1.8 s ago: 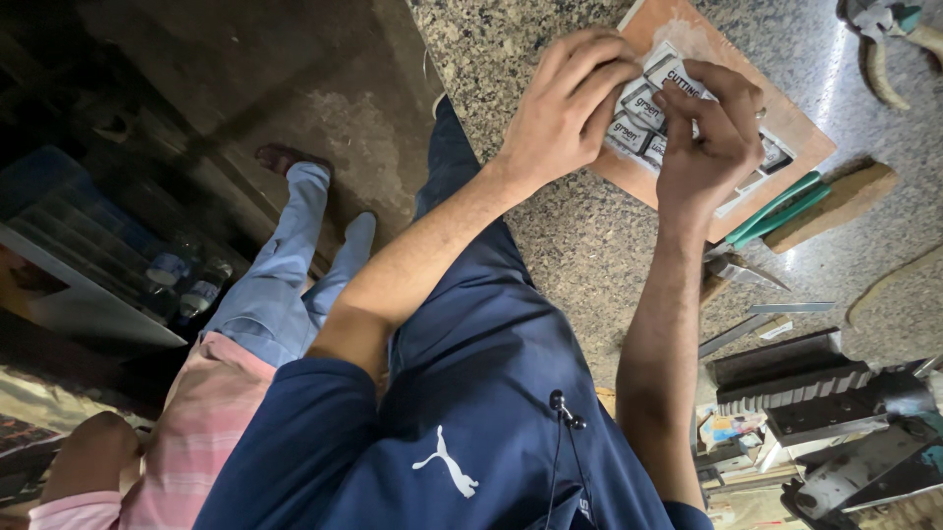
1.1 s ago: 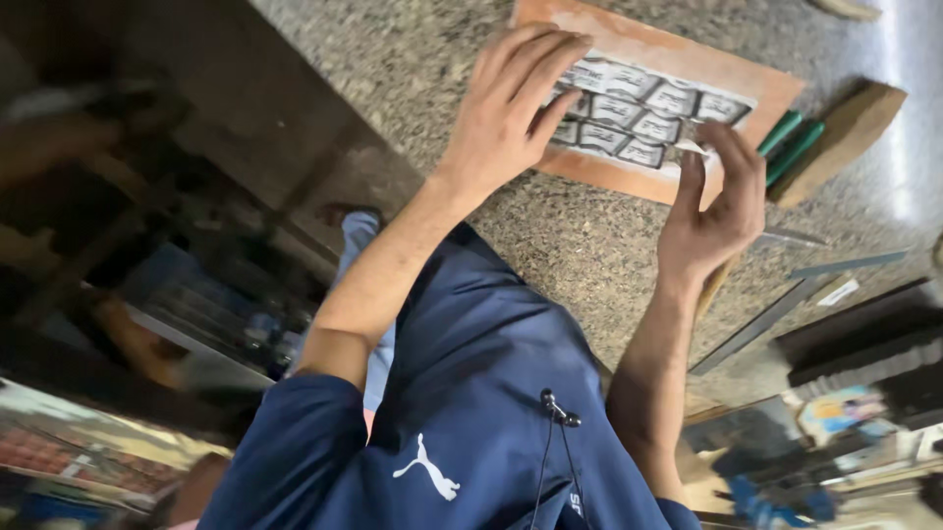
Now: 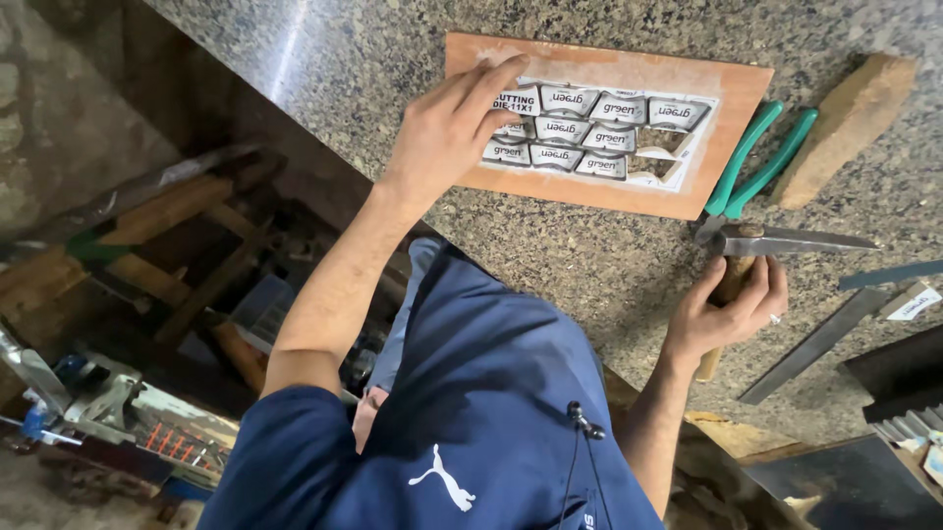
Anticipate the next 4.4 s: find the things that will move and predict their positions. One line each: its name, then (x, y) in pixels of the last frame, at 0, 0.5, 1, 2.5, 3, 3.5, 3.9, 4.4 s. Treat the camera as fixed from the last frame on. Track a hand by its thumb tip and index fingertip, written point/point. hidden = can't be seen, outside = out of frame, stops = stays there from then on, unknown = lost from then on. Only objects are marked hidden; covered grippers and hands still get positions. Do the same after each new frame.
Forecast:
small white block labelled CUTTING DIE 11X1: (513, 100) (514, 90) (518, 80) hidden (570, 70) (571, 72) (568, 78) (574, 83)
left hand: (515, 117)/(517, 61) (518, 105)/(512, 70) (516, 95)/(519, 70) unknown
right hand: (724, 257)/(761, 257) (726, 249)/(762, 248) (727, 241)/(764, 242) (719, 234)/(764, 230) (723, 235)/(766, 233) (722, 239)/(765, 235) (722, 242)/(765, 237) (731, 246)/(774, 242)

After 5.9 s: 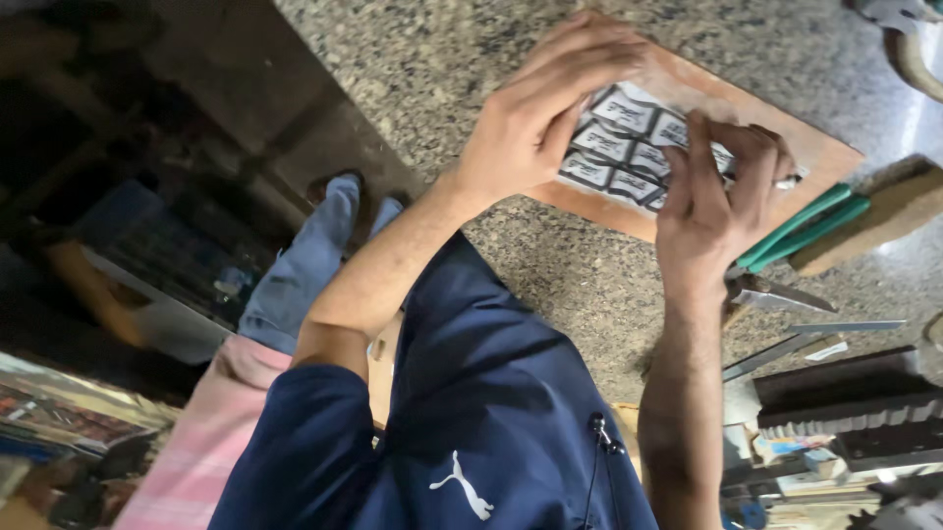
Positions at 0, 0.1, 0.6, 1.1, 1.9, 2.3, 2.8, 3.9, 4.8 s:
small white block labelled CUTTING DIE 11X1: (675, 132) (680, 140) (647, 137) (634, 132) (629, 125) (643, 132) (617, 124) (642, 122) (673, 101)
left hand: (595, 95)/(631, 63) (599, 101)/(635, 69) (630, 148)/(668, 128) (612, 149)/(662, 130) (610, 144)/(646, 124) (645, 151)/(677, 130) (625, 152)/(668, 115) (653, 159)/(697, 120) (670, 126)/(688, 92)
right hand: (666, 140)/(697, 110) (673, 159)/(725, 130) (717, 303)/(750, 299) (694, 299)/(736, 301) (687, 292)/(735, 300) (691, 288)/(740, 299) (696, 281)/(747, 291) (691, 267)/(741, 273) (697, 272)/(747, 279)

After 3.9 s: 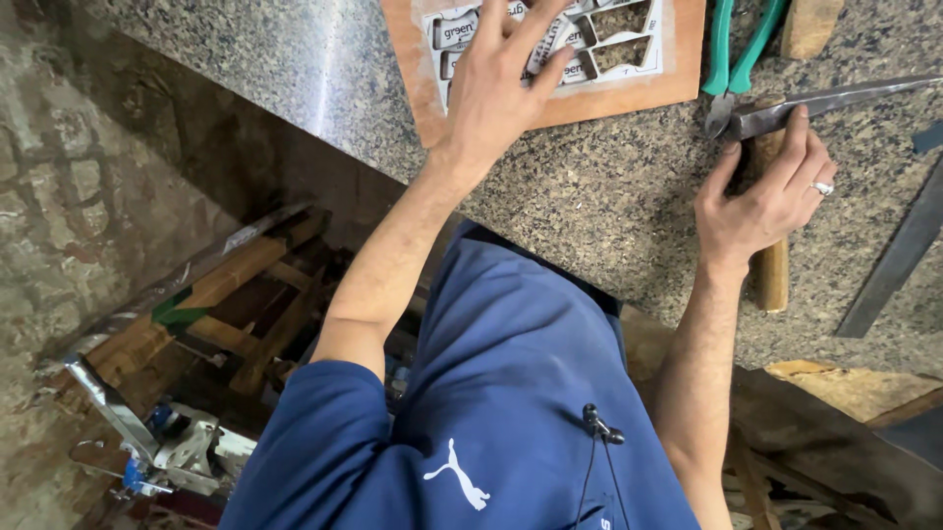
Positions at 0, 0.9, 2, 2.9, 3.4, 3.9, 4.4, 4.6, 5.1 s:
small white block labelled CUTTING DIE 11X1: (550, 40) (573, 7) (570, 12) (530, 25) (605, 5) (604, 36) (581, 45) (579, 50) (593, 32)
left hand: (567, 58)/outside (569, 25)/outside (566, 32)/outside (541, 51)/outside (451, 46)/(431, 19) (445, 50)/(430, 22) (438, 64)/(436, 42) (435, 67)/(434, 44) (434, 60)/(427, 38)
right hand: (739, 147)/(803, 116) (747, 147)/(811, 117) (748, 153)/(809, 123) (760, 137)/(829, 113) (622, 27)/outside (623, 40)/(608, 22) (597, 34)/(591, 24) (599, 46)/(590, 33) (633, 64)/(645, 25)

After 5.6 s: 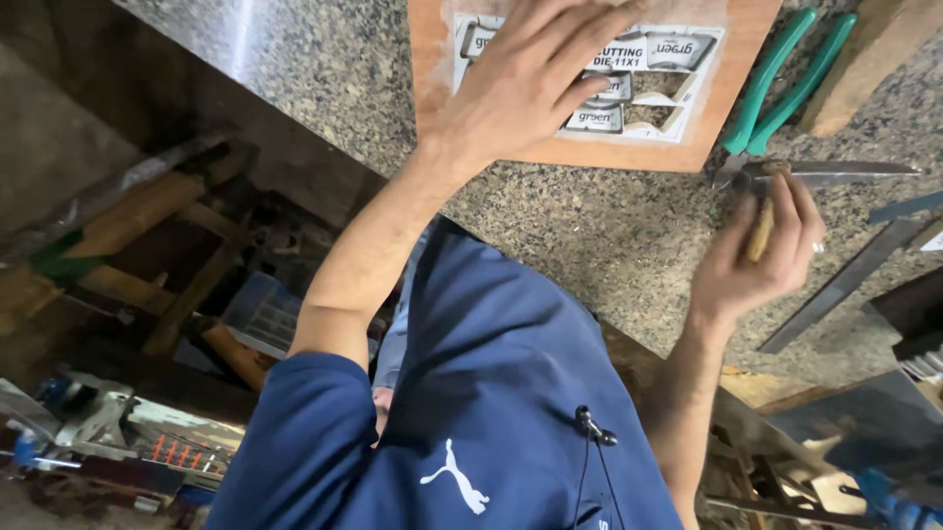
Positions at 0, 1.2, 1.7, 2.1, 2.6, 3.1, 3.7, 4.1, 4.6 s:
small white block labelled CUTTING DIE 11X1: (617, 54) (503, 36) (563, 29) (579, 47) (599, 69) (608, 68) (611, 53) (627, 49) (633, 49)
left hand: (600, 83)/(623, 14) (528, 52)/(561, 27) (548, 71)/(578, 32) (534, 57)/(577, 12) (582, 85)/(603, 59) (586, 82)/(598, 63) (586, 68)/(595, 56) (600, 70)/(604, 44) (474, 44)/(468, 42)
right hand: (756, 191)/(784, 173) (741, 208)/(784, 196) (735, 202)/(783, 188) (732, 195)/(779, 184) (732, 195)/(779, 182) (733, 196)/(779, 182) (734, 196)/(780, 184) (736, 193)/(763, 178) (645, 66)/(636, 45)

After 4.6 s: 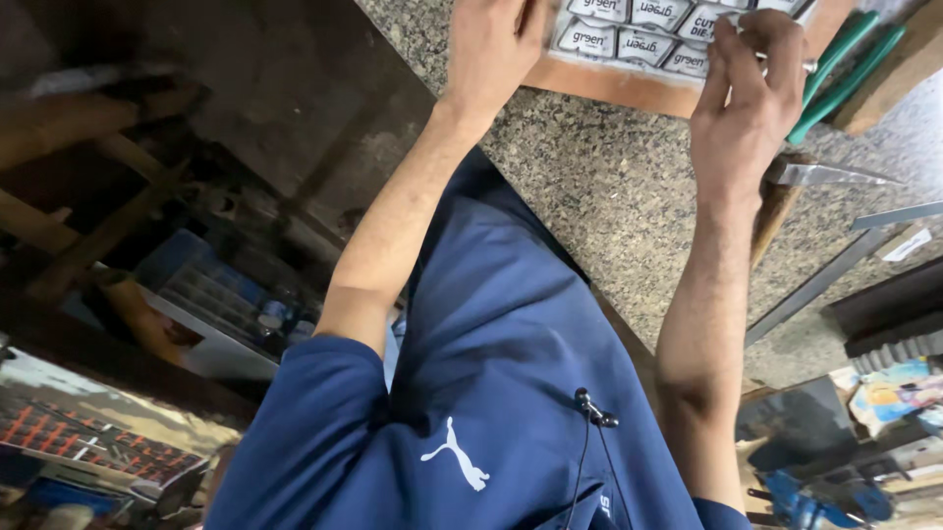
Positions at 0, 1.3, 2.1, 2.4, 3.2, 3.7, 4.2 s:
small white block labelled CUTTING DIE 11X1: (709, 26) (703, 61) (696, 62) (700, 56) (771, 108) (746, 171) (719, 214)
left hand: outside (529, 18)/outside (532, 18)/outside (531, 18)/outside (522, 15)/outside (537, 10)/outside (622, 96)/(662, 8)
right hand: (714, 46)/(713, 22) (695, 77)/(728, 50) (708, 74)/(716, 55) (705, 75)/(718, 50) (782, 124)/(790, 102) (742, 192)/(754, 169) (715, 230)/(733, 208)

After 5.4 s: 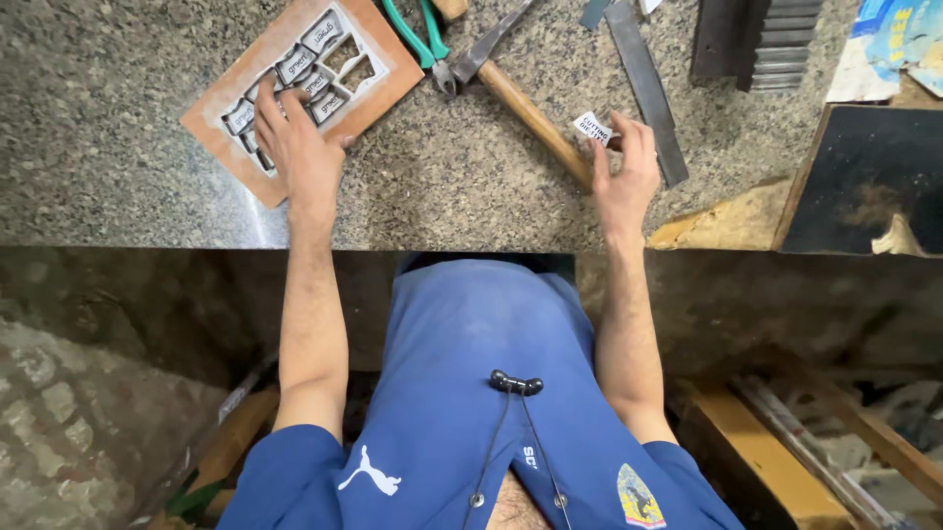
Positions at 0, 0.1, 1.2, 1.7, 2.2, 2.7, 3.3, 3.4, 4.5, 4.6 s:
small white block labelled CUTTING DIE 11X1: (592, 130) (593, 127) (582, 119) (602, 120) (610, 127) (596, 101) (563, 87) stops
small white block labelled green: (650, 4) (650, 4) (650, 4) (650, 4) (650, 4) outside (577, 95) (569, 95) (318, 48) (328, 46)
left hand: (351, 135)/(304, 97) (349, 134)/(301, 96) (591, 133)/(587, 110) (610, 134)/(603, 110) (625, 145)/(610, 116) (603, 112)/(589, 81) (524, 128)/(507, 102) (508, 138)/(491, 114) (306, 163)/(276, 158) (307, 163)/(281, 159)
right hand: (597, 141)/(613, 114) (596, 138)/(612, 110) (645, 156)/(645, 141) (637, 124)/(641, 111) (657, 63)/(658, 51) outside (586, 97)/(584, 70) (580, 98)/(576, 72) (382, 43)/(356, 29) (394, 43)/(367, 27)

